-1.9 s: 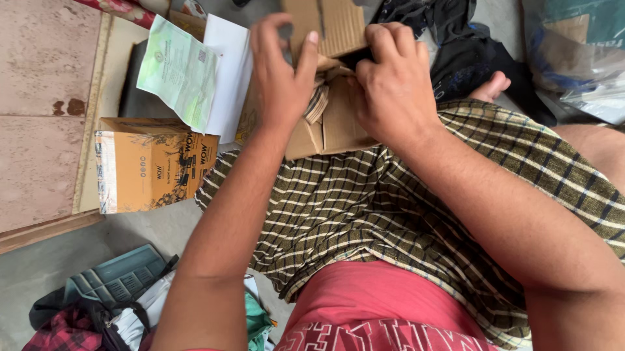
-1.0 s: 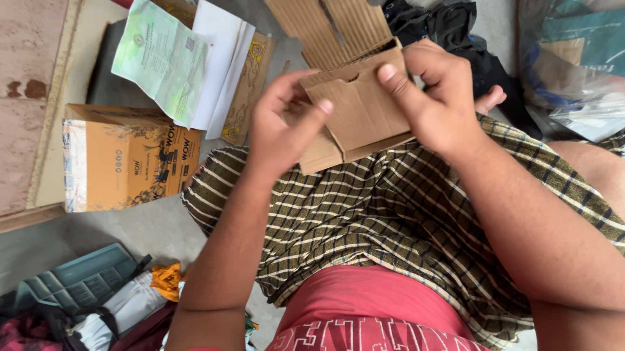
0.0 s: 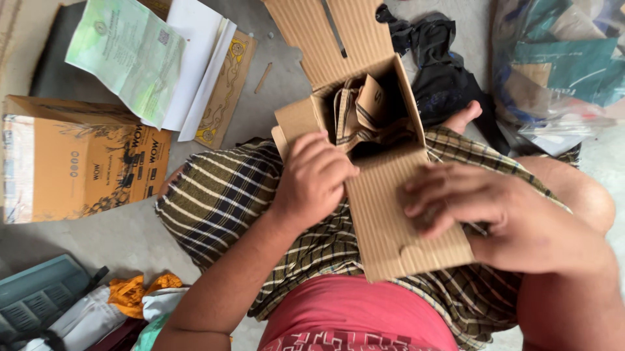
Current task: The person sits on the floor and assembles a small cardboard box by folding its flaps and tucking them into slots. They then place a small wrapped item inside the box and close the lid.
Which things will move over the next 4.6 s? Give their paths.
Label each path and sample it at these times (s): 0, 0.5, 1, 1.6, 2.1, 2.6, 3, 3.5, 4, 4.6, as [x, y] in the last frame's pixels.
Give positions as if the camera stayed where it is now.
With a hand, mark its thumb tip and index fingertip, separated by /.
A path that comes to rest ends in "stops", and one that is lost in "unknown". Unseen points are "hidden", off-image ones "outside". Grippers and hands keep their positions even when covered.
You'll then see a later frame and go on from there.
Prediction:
small brown cardboard box: [369, 122] [363, 115] [360, 117] [369, 140] [381, 120] [393, 88] [403, 84] [401, 70] [395, 69] [390, 70]
left hand: [350, 166]/[348, 174] [356, 176]/[348, 181] [344, 176]/[337, 178] [333, 150]/[337, 153] [330, 140]/[332, 145] [327, 149]/[335, 145] [319, 125]/[307, 99] [350, 101]/[336, 75] [339, 98]/[334, 70] [340, 93]/[329, 71]
right hand: [457, 245]/[426, 241] [466, 228]/[448, 233] [411, 139]/[386, 117] [412, 167]/[376, 134] [455, 167]/[442, 151] [476, 112]/[507, 78] [484, 106]/[525, 74] [479, 109]/[538, 77] [443, 64]/[458, 51] [431, 69]/[442, 71]

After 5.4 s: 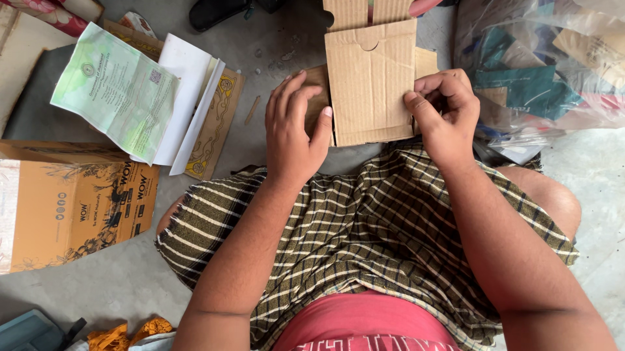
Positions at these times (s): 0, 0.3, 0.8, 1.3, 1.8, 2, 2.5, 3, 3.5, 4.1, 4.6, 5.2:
small brown cardboard box: [371, 90] [367, 103] [376, 103] [377, 105] [374, 103] [373, 103] [375, 103] [384, 103] [382, 101] [379, 98] [375, 110] [377, 110]
left hand: [326, 111]/[317, 92] [320, 108]/[310, 90] [308, 104]/[296, 75] [349, 128]/[347, 108] [350, 129]/[347, 109] [349, 131]/[347, 109] [352, 131]/[349, 110] [362, 121]/[345, 88] [384, 121]/[324, 48] [312, 103]/[331, 35] [351, 132]/[339, 58] [352, 168]/[340, 117]
right hand: [408, 96]/[416, 92] [424, 150]/[414, 146] [411, 156]/[404, 146] [422, 145]/[430, 111] [398, 133]/[398, 112] [390, 138]/[391, 112] [365, 137]/[405, 86] [463, 109]/[449, 87] [450, 108]/[449, 83] [457, 110]/[457, 83] [409, 115]/[460, 60] [429, 149]/[450, 50]

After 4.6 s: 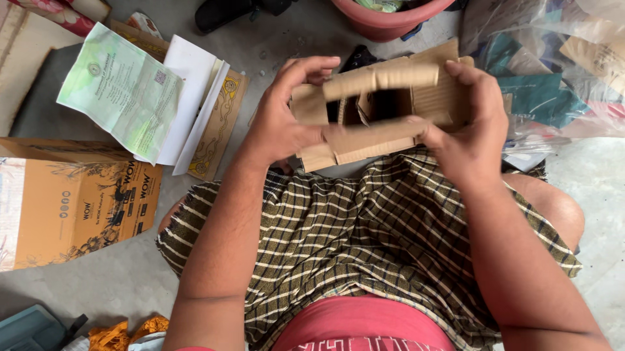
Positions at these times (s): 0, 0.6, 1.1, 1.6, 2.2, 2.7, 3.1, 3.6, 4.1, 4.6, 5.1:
small brown cardboard box: [371, 115] [373, 115] [368, 103] [367, 106] [368, 104] [367, 106] [366, 107] [362, 109] [354, 112] [357, 112] [362, 109]
left hand: [346, 137]/[335, 63] [348, 172]/[336, 121] [351, 153]/[344, 114] [351, 163]/[339, 113] [354, 160]/[342, 114] [354, 167]/[341, 109] [346, 149]/[344, 110] [337, 137]/[337, 106] [327, 121]/[335, 97] [323, 120]/[330, 88] [319, 118]/[321, 85]
right hand: [406, 120]/[457, 66] [426, 154]/[446, 56] [405, 142]/[435, 73] [406, 139]/[423, 90] [402, 139]/[424, 92] [412, 129]/[425, 100] [413, 136]/[422, 103] [403, 123]/[441, 61] [375, 137]/[380, 71] [373, 141]/[366, 73] [368, 139]/[369, 79]

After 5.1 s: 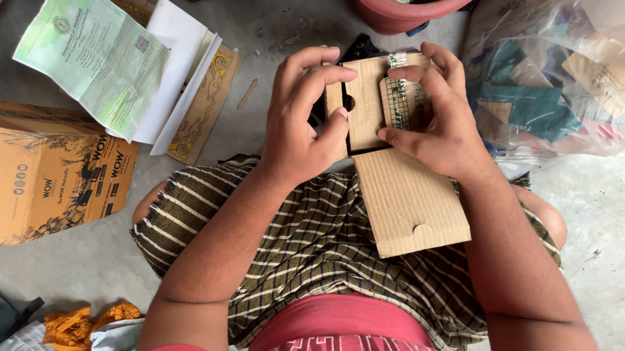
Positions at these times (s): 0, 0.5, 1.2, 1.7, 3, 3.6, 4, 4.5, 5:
left hand: [337, 112]/[347, 77] [371, 118]/[357, 74] [374, 115]/[368, 75] [381, 117]/[369, 76] [384, 119]/[371, 69] [384, 118]/[368, 66] [385, 118]/[368, 67] [358, 114]/[349, 60] [293, 114]/[323, 84]
right hand: [381, 138]/[393, 75] [378, 136]/[388, 77] [384, 132]/[390, 76] [386, 134]/[393, 77] [384, 131]/[410, 72] [384, 130]/[414, 70] [383, 129]/[414, 71] [387, 131]/[416, 70] [444, 120]/[444, 67]

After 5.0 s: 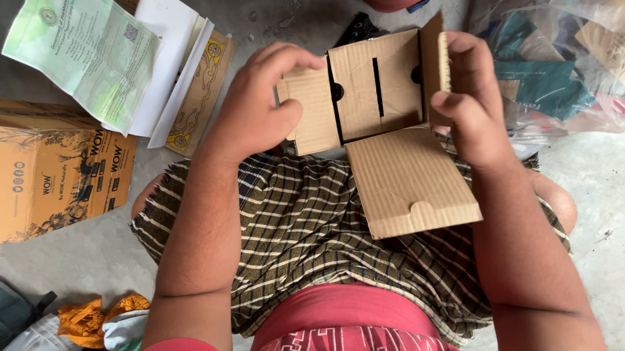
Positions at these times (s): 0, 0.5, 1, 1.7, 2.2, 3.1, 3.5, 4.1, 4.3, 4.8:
left hand: [286, 100]/[315, 67] [299, 102]/[323, 78] [345, 162]/[333, 79] [344, 80]/[343, 24] [343, 84]/[345, 26] [344, 83]/[346, 27] [343, 85]/[345, 26] [344, 82]/[336, 29] [344, 83]/[336, 30] [332, 73]/[337, 33]
right hand: [442, 99]/[442, 44] [479, 85]/[454, 45] [491, 82]/[475, 48] [483, 82]/[473, 49] [482, 84]/[468, 50] [484, 83]/[468, 49] [483, 82]/[468, 46] [480, 83]/[467, 43] [477, 82]/[468, 46] [473, 84]/[466, 47]

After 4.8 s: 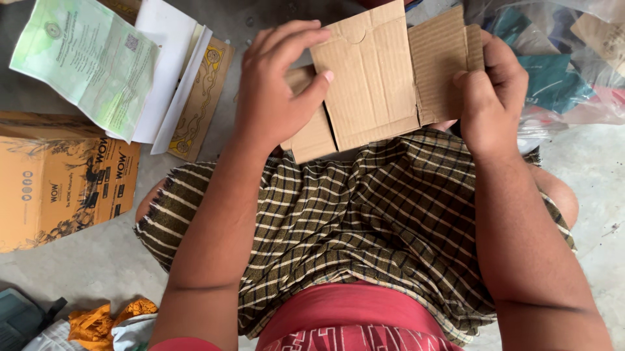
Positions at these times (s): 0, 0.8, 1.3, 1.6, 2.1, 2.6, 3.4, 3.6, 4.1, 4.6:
small brown cardboard box: [369, 86] [370, 104] [370, 114] [371, 115] [380, 147] [365, 150] [366, 149] [361, 145] [360, 135] [364, 124]
left hand: [324, 72]/[326, 33] [347, 131]/[362, 83] [351, 165]/[364, 111] [354, 170]/[359, 111] [351, 174]/[363, 139] [352, 157]/[323, 138] [288, 111]/[334, 94] [281, 108]/[320, 103] [253, 104]/[282, 94] [349, 157]/[352, 89]
right hand: [468, 77]/[459, 40] [425, 165]/[410, 145] [431, 170]/[415, 154] [441, 168]/[425, 154] [439, 166]/[433, 153] [433, 151]/[428, 142] [426, 141]/[425, 132] [431, 140]/[417, 129] [397, 121]/[400, 111] [390, 102]/[403, 120]

